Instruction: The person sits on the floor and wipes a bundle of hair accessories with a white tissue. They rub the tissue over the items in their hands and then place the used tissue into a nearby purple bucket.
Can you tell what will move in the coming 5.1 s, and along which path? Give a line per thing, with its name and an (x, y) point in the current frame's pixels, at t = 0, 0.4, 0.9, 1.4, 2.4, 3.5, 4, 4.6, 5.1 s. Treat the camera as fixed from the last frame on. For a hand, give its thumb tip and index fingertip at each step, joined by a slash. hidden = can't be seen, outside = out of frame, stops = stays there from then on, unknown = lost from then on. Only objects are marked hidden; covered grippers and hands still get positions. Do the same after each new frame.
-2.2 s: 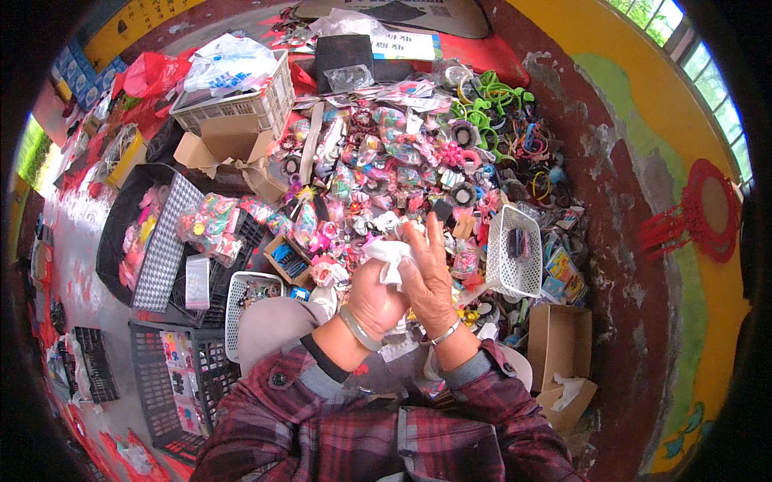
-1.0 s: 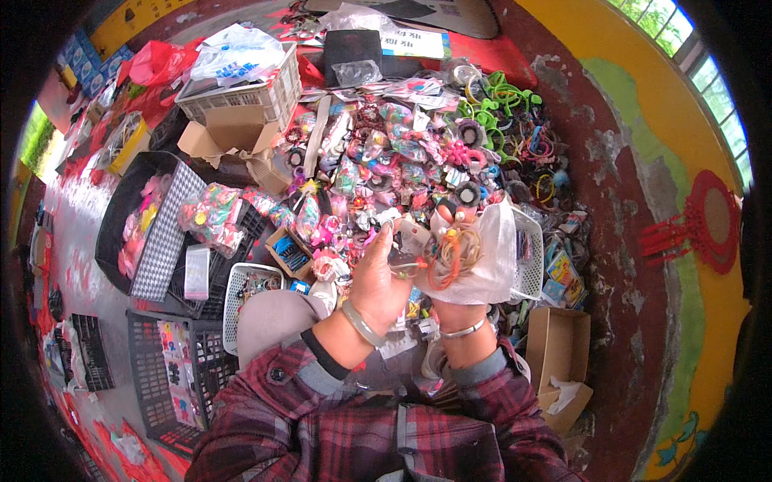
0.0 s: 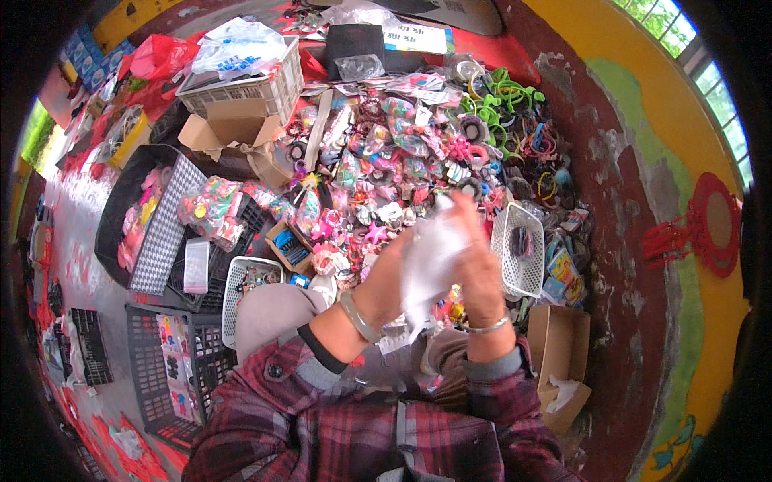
white tissue: (429, 260) (410, 280) (486, 248) (490, 249) (483, 244) (457, 257) (489, 246) (402, 229) (423, 232)
bundle of colorful hair ties: (422, 252) (429, 258) (436, 265) (421, 243) (418, 252) (409, 241) (415, 242) hidden hidden
left hand: (434, 269)/(446, 235) (441, 290)/(451, 264) (436, 279)/(448, 245) (412, 232)/(427, 209) (417, 242)/(422, 232) (408, 246)/(421, 212) (413, 245)/(422, 210) (398, 230)/(430, 218) (398, 220)/(433, 215)
right hand: (464, 253)/(455, 212) (432, 246)/(428, 227) (504, 226)/(479, 215) (525, 226)/(502, 201) (505, 224)/(485, 202) (492, 230)/(451, 204) (530, 230)/(508, 200) (410, 248)/(412, 219) (416, 242)/(426, 217)

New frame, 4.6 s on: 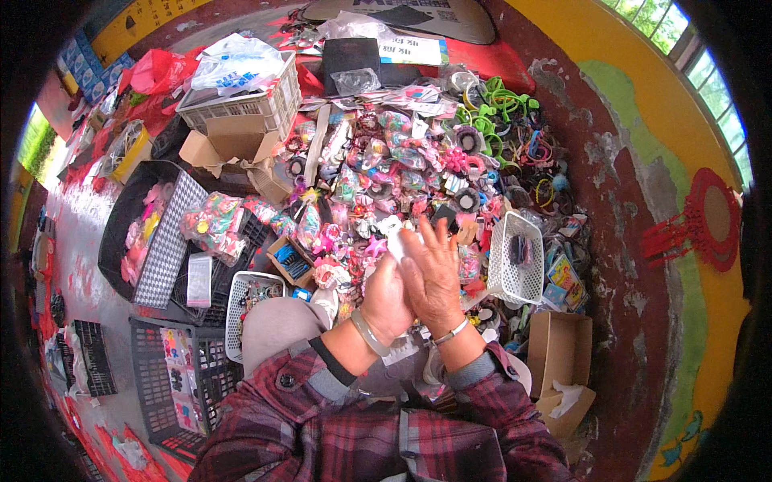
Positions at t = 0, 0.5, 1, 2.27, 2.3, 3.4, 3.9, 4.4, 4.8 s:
white tissue: (398, 242) (419, 245) (444, 287) (407, 247) (408, 246) (428, 235) (460, 248) (449, 239) (453, 252)
bundle of colorful hair ties: hidden hidden (448, 256) hidden hidden hidden (417, 261) (429, 276) (424, 264)
left hand: (395, 244)/(425, 231) (393, 234)/(428, 228) (414, 242)/(421, 227) (414, 251)/(426, 243) (417, 252)/(428, 243) (416, 252)/(433, 245) (399, 237)/(425, 231) (419, 257)/(440, 244) (424, 270)/(433, 236)
right hand: (407, 260)/(408, 232) (412, 254)/(422, 230) (471, 237)/(439, 230) (410, 256)/(411, 234) (415, 253)/(415, 233) (434, 240)/(440, 220) (480, 238)/(449, 222) (464, 237)/(442, 227) (469, 239)/(442, 224)

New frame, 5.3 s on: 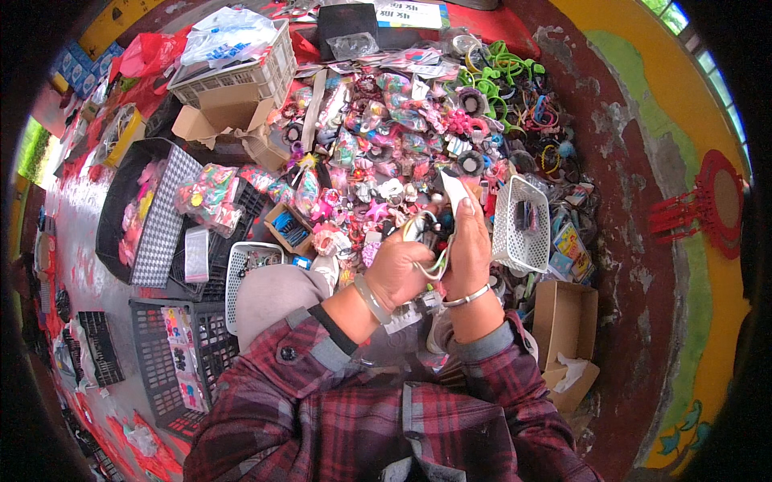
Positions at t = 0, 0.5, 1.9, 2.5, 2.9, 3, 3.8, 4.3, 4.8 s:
white tissue: (454, 195) (448, 196) (431, 200) (421, 206) (459, 206) (468, 210) (454, 210) (394, 218) (380, 225)
bundle of colorful hair ties: (427, 241) (426, 239) (417, 230) (413, 232) (424, 230) (428, 224) (417, 236) (415, 209) (413, 183)
left hand: (432, 252)/(440, 207) (431, 238)/(439, 216) (425, 226)/(439, 204) (431, 240)/(439, 199) (435, 250)/(440, 200) (427, 245)/(438, 201) (397, 202)/(427, 192) (402, 216)/(430, 207) (383, 198)/(416, 185)
right hand: (466, 198)/(450, 181) (457, 202)/(453, 180) (461, 203)/(453, 179) (443, 210)/(437, 181) (473, 203)/(457, 182) (476, 202)/(454, 183) (468, 203)/(459, 173) (408, 220)/(408, 187) (396, 234)/(389, 202)

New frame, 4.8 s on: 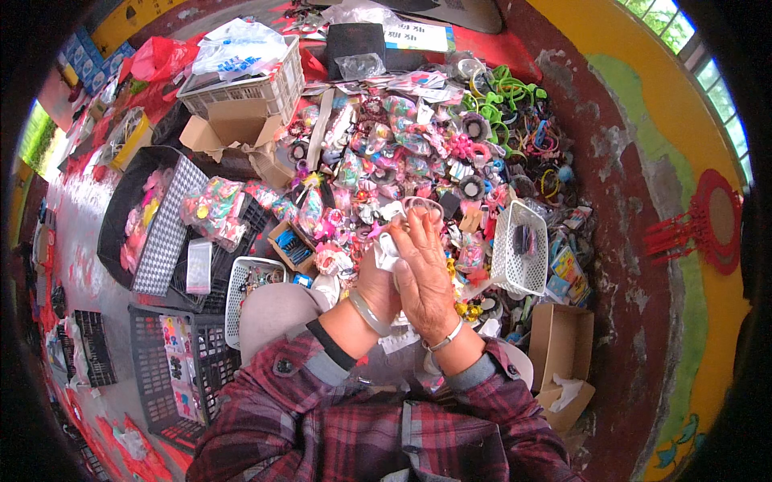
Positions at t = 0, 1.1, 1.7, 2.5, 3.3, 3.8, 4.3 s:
white tissue: (386, 251) (505, 236) (421, 235) (420, 235) (456, 240) (423, 230) (440, 250)
bundle of colorful hair ties: (417, 210) (418, 251) (420, 270) (424, 280) (431, 270) (418, 271) (405, 251)
left hand: (389, 223)/(420, 212) (398, 219)/(430, 218) (412, 237)/(431, 236) (416, 240)/(434, 242) (413, 229)/(433, 246) (411, 237)/(434, 232) (388, 220)/(427, 211)
right hand: (400, 260)/(395, 229) (555, 223)/(537, 191) (434, 234)/(424, 222) (437, 235)/(426, 223) (468, 225)/(441, 222) (434, 234)/(437, 210) (446, 240)/(430, 213)

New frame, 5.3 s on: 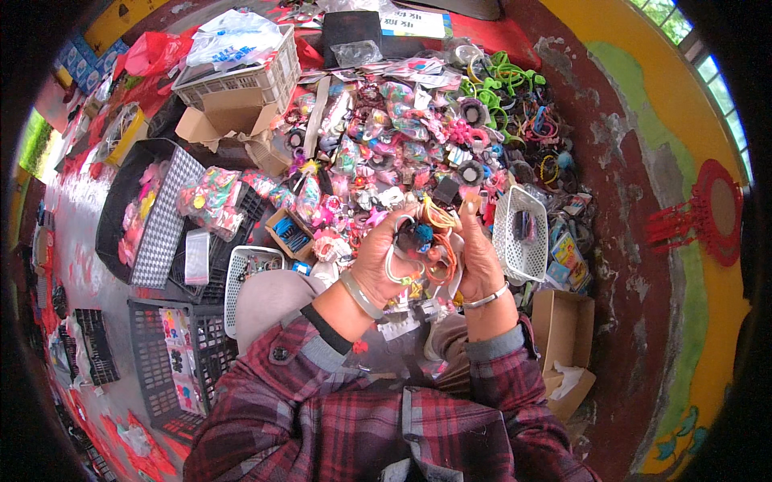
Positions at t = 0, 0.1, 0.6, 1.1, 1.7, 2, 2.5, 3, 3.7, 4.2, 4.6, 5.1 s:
white tissue: (456, 263) (457, 263) (455, 268) (453, 273) (462, 259) (461, 262) (460, 269) (454, 273) (446, 278) (475, 260) (421, 217) (453, 216)
bundle of colorful hair ties: (423, 243) (424, 246) (401, 227) (402, 226) (412, 232) (417, 240) (416, 240) (409, 224) (422, 228) (421, 221) (410, 229) (401, 211)
left hand: (405, 204)/(433, 207) (409, 209)/(435, 211) (382, 200)/(416, 201) (369, 184)/(416, 185) (389, 194)/(430, 203) (400, 200)/(444, 211) (389, 204)/(429, 209) (382, 200)/(417, 193) (381, 197)/(431, 197) (405, 208)/(421, 193) (409, 213)/(429, 199) (386, 196)/(405, 182)
right hand: (460, 211)/(434, 218) (458, 207)/(438, 210) (409, 259)/(414, 240) (443, 228)/(440, 228) (460, 210)/(444, 210) (461, 215)/(450, 215) (449, 225)/(447, 218) (407, 264)/(413, 226) (441, 231)/(434, 220) (498, 203)/(476, 200) (431, 219)/(431, 192) (453, 218)/(456, 189)

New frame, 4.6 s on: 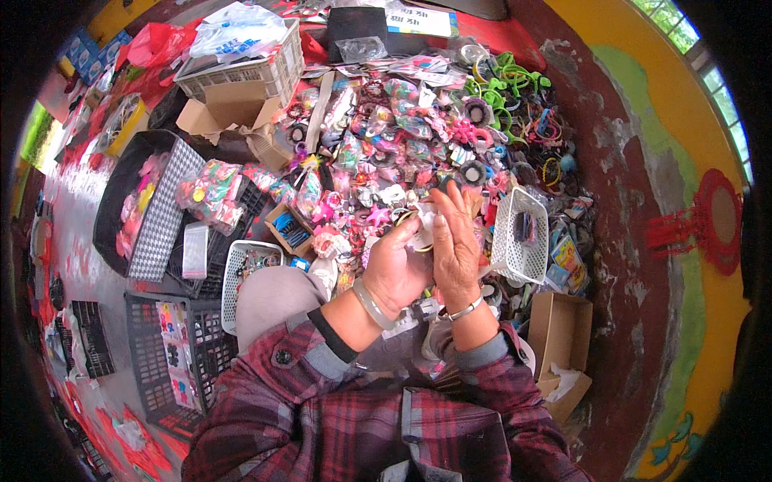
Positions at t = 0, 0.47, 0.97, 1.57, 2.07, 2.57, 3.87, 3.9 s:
white tissue: (427, 217) (460, 217) (396, 227) (412, 220) (398, 239) (441, 213) (469, 230) (476, 240)
bundle of colorful hair ties: (415, 229) (408, 210) (413, 198) (400, 196) (388, 195) (427, 242) (432, 253) (431, 257)
left hand: (415, 213)/(435, 199) (393, 194)/(411, 180) (387, 191)/(410, 180) (411, 210)/(425, 198) (380, 187)/(387, 171) (439, 241)/(447, 223) (421, 247)/(433, 232) (415, 250)/(428, 235)
right hand: (437, 219)/(438, 192) (459, 218)/(463, 190) (408, 236)/(396, 215) (436, 227)/(438, 191) (416, 250)/(418, 216) (448, 218)/(443, 201) (477, 235)/(461, 216) (490, 236)/(469, 219)

